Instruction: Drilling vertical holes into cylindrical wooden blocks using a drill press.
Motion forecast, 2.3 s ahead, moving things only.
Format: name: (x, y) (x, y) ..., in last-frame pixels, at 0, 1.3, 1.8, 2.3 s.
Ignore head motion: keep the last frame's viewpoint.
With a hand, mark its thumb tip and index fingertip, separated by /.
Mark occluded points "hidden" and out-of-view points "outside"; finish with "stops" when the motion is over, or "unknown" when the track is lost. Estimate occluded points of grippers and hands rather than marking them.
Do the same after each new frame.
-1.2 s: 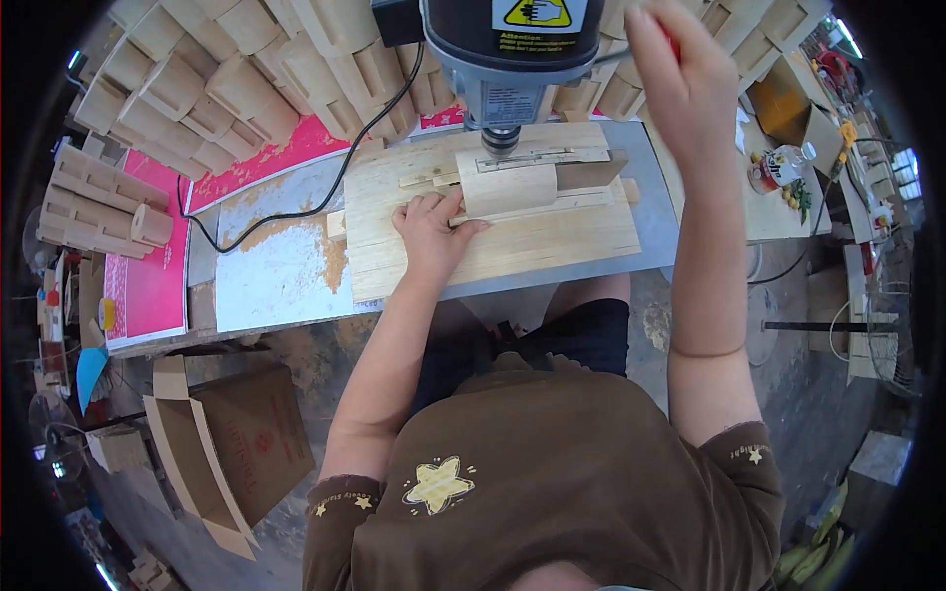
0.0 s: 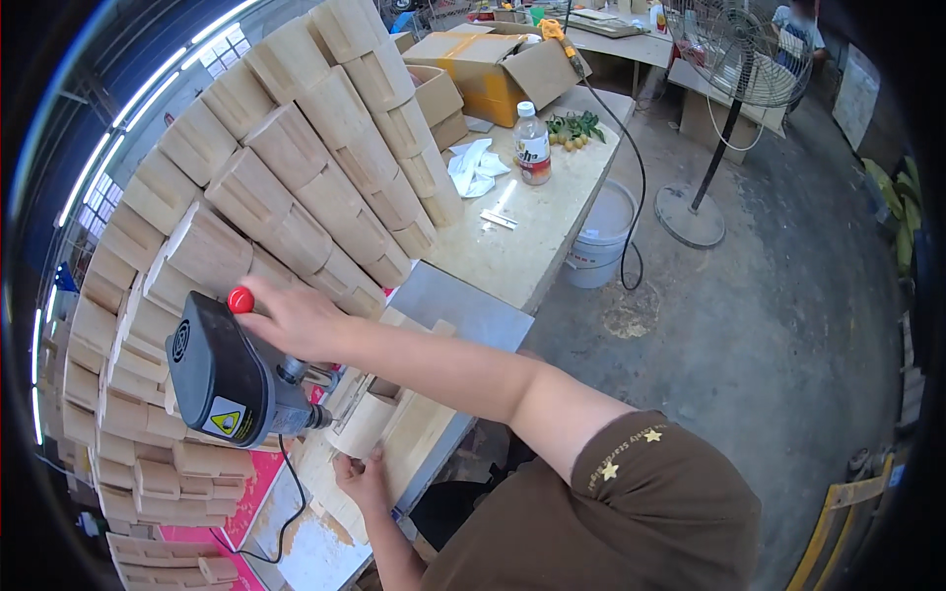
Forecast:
cylindrical wooden block with a slot: (359, 420) (367, 493) (385, 451) (379, 419)
wooden drilling jig with guide rail: (381, 384) (410, 428) (416, 411) (405, 385)
left hand: (378, 449)/(362, 445) (342, 508)/(355, 516) (372, 476)/(374, 475) (414, 461)/(366, 454)
right hand: (251, 320)/(257, 295) (418, 405)/(397, 387) (420, 406)/(394, 390) (412, 384)/(386, 366)

